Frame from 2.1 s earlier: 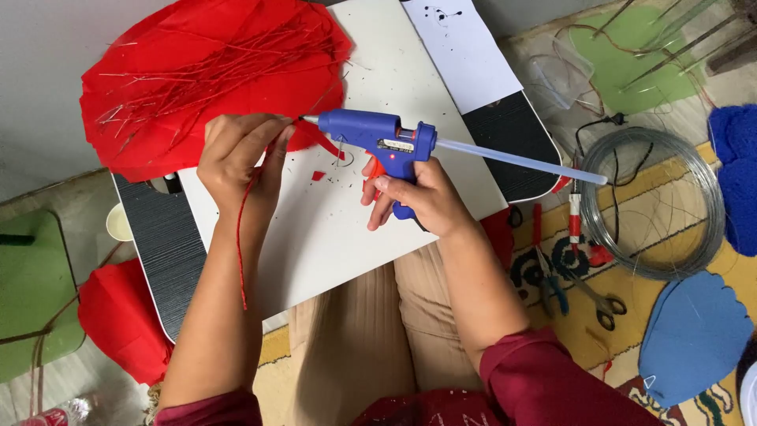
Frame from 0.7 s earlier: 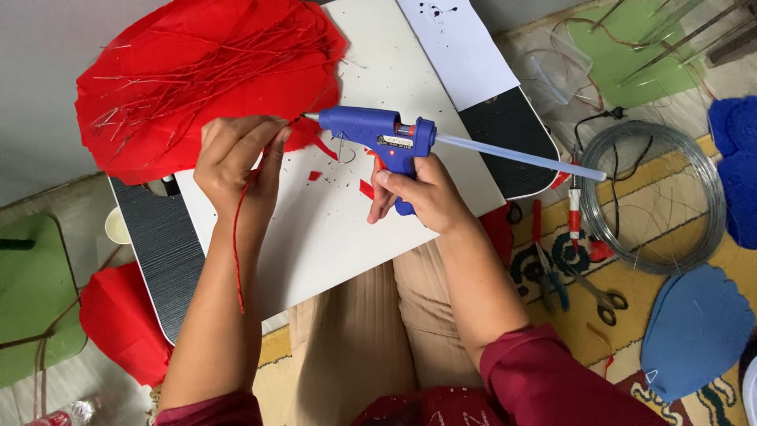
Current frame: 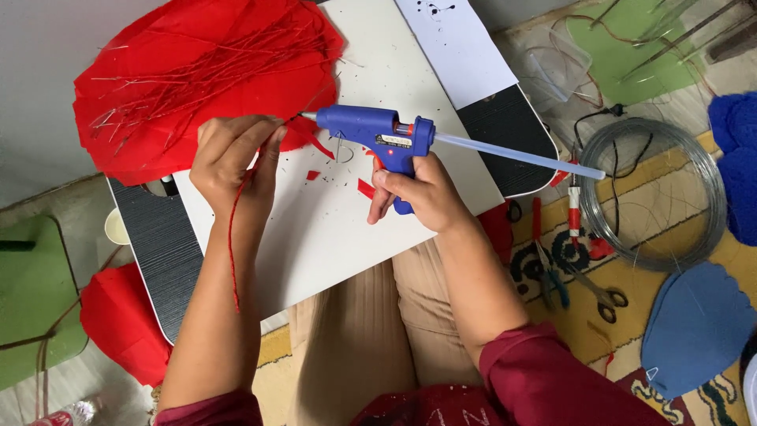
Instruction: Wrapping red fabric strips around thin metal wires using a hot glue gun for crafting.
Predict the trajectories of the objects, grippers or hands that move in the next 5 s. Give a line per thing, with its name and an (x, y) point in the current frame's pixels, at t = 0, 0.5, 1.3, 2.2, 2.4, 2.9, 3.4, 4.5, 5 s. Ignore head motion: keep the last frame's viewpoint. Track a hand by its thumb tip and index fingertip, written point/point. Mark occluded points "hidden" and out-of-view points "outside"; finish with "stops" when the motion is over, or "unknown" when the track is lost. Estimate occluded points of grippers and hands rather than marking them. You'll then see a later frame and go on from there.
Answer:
blue hot glue gun: (380, 133) (381, 129) (448, 106) (446, 111) stops
thin wire wrapped with red fabric strip: (245, 182) (241, 183) (224, 155) (270, 172) (298, 168) (297, 158) (284, 144) (304, 143) (308, 141)
left hand: (283, 124)/(283, 128) (278, 123)/(280, 125) (283, 130)/(280, 125) (320, 177)/(324, 175) (329, 181)/(327, 185) (332, 188)/(325, 188) (334, 166)/(324, 179) (328, 171)/(332, 172) (334, 181)/(325, 174)
right hand: (376, 175)/(375, 186) (375, 172)/(377, 179) (441, 142)/(475, 103) (344, 186)/(344, 210) (349, 187)/(350, 186) (350, 194)/(356, 194) (347, 187)/(348, 191) (342, 200)/(352, 201) (337, 210)/(350, 205)

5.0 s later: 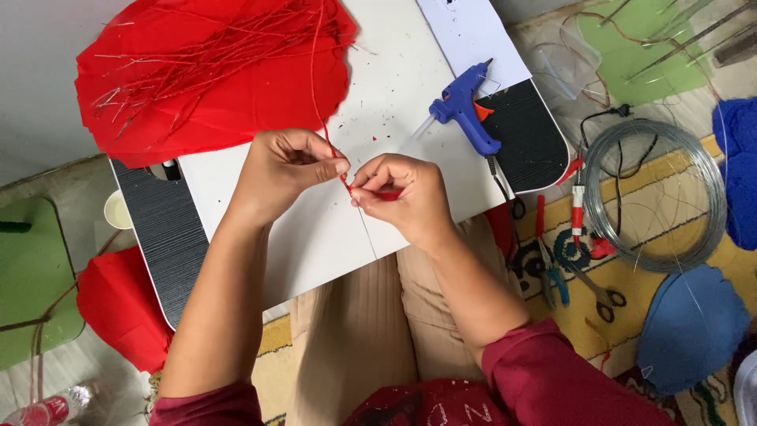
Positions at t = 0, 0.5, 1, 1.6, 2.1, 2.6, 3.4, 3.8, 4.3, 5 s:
thin wire wrapped with red fabric strip: (324, 128) (338, 132) (328, 135) (322, 130) (292, 116) (312, 113) (269, 114) (301, 125) (321, 129) (302, 129)
left hand: (349, 170)/(339, 162) (348, 165)/(337, 159) (346, 176)/(347, 167) (352, 168)/(351, 166) (330, 133)/(328, 129) (330, 137)/(326, 131) (262, 96)/(264, 95) (326, 130)/(328, 123) (349, 150)/(350, 145) (334, 152)/(327, 151)
right hand: (351, 200)/(364, 194) (347, 193)/(356, 194) (351, 194)/(364, 192) (355, 184)/(373, 170) (333, 198)/(366, 114) (349, 161)/(348, 161) (342, 176)/(348, 187) (348, 163)/(350, 171) (356, 160)/(358, 165) (345, 168)/(344, 175)

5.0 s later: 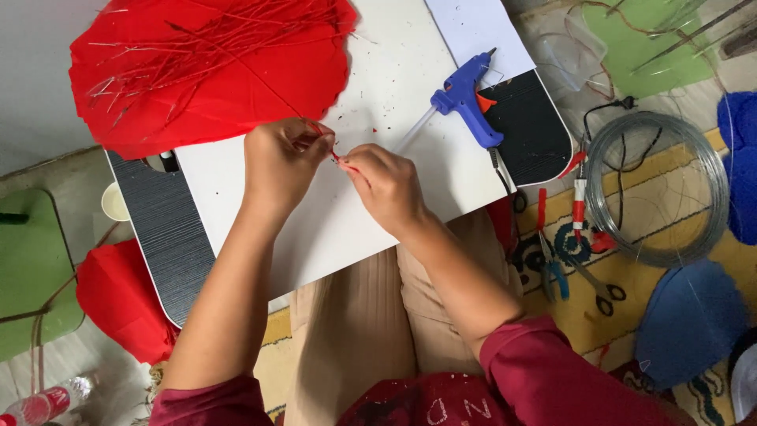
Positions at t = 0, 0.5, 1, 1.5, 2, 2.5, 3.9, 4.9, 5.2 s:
blue hot glue gun: (464, 95) (464, 95) (464, 95) (464, 95) (464, 95) (464, 95) (588, 48) (387, 115) (390, 112)
thin wire wrapped with red fabric strip: (302, 118) (325, 122) (327, 123) (341, 114) (324, 119) (321, 118) (249, 108) (226, 120) (230, 124)
left hand: (335, 143)/(327, 141) (343, 145)/(340, 132) (336, 136)/(329, 133) (341, 125)/(355, 119) (348, 133)/(332, 130) (359, 148)/(354, 145) (305, 100)/(303, 97) (288, 89)/(286, 85) (290, 90)/(285, 86)
right hand: (345, 159)/(345, 166) (344, 166)/(350, 168) (347, 169)/(353, 167) (355, 168)/(369, 162) (353, 158)/(358, 160) (360, 164)/(367, 157) (558, 80)/(599, 55) (391, 146)/(378, 149) (394, 146)/(383, 150)

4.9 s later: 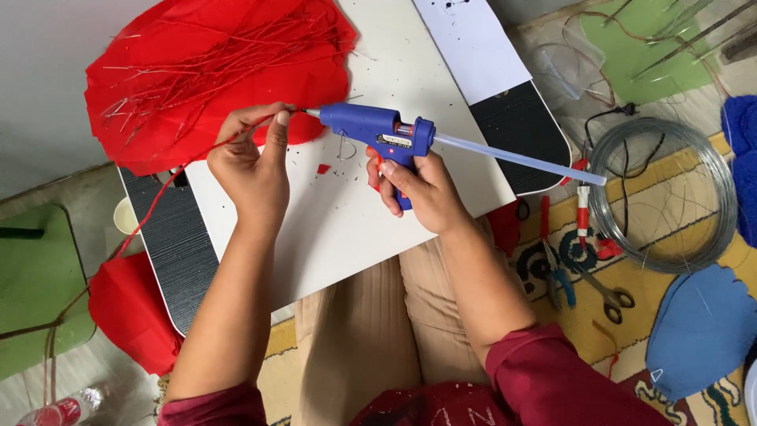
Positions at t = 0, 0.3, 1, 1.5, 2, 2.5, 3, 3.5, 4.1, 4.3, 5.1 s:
thin wire wrapped with red fabric strip: (227, 141) (231, 144) (232, 144) (234, 147) (234, 150) (234, 152) (235, 152) (236, 154) (235, 154) (236, 154) (228, 150)
right hand: (385, 161)/(373, 164) (388, 161)/(378, 165) (387, 153)/(380, 179) (391, 154)/(384, 173) (391, 159)/(381, 164) (392, 158)/(385, 169) (392, 158)/(393, 173) (389, 159)/(391, 174) (389, 160)/(391, 174) (390, 159)/(391, 172) (392, 171)/(395, 152)

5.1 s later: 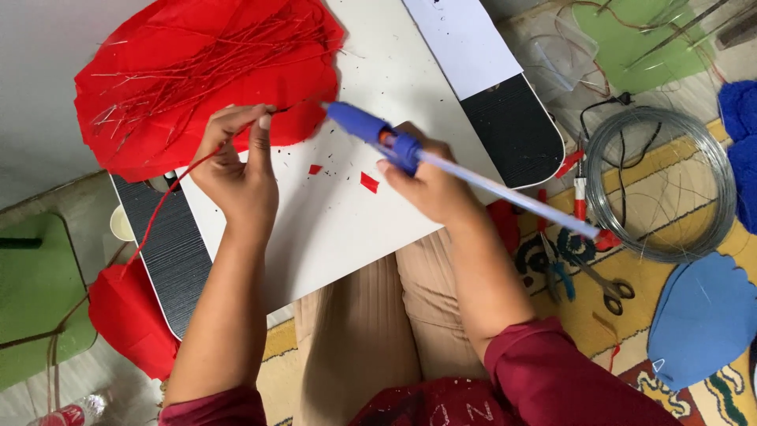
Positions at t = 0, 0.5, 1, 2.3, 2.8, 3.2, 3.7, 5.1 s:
blue hot glue gun: (378, 134) (441, 99) (440, 106) stops
thin wire wrapped with red fabric strip: (214, 151) (248, 127) (287, 142) (277, 134) (274, 129) (303, 145) (283, 129) (291, 130)
left hand: (265, 112)/(264, 111) (291, 129)/(287, 126) (326, 157)/(322, 152) (324, 139)/(316, 131) (320, 137)/(304, 140) (334, 163)/(329, 165) (318, 156)/(325, 160) (330, 158)/(334, 157)
right hand: (382, 168)/(385, 149) (442, 134)/(456, 106) (366, 159)/(344, 148) (349, 170)/(347, 174) (341, 169)/(345, 175) (355, 167)/(353, 173) (353, 167)/(351, 174) (343, 178)/(349, 175)

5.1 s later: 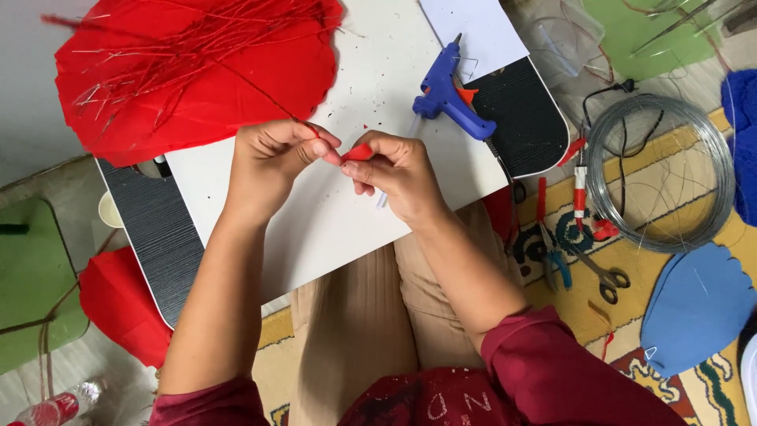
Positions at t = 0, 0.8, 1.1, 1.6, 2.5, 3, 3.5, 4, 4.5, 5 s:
blue hot glue gun: (445, 91) (445, 91) (445, 91) (445, 91) (445, 91) (445, 91) (445, 91) (445, 91) (443, 88) (474, 70)
thin wire wrapped with red fabric strip: (289, 115) (279, 110) (298, 111) (286, 109) (275, 106) (237, 117) (288, 120) (287, 114) (270, 112) (224, 111)
left hand: (330, 145)/(334, 144) (286, 117)/(290, 125) (311, 132)/(314, 110) (307, 117)/(301, 113) (289, 113)/(287, 111) (220, 91)/(226, 105) (333, 154)/(332, 135) (326, 133)/(329, 139) (305, 114)/(302, 123) (273, 96)/(273, 96)
right hand: (343, 167)/(349, 163) (347, 160)/(347, 160) (356, 155)/(356, 157) (344, 159)/(341, 161) (342, 162)/(337, 166) (333, 175)/(344, 190) (351, 159)/(350, 169) (346, 160)/(343, 172) (456, 126)/(474, 80) (449, 109)/(456, 91)

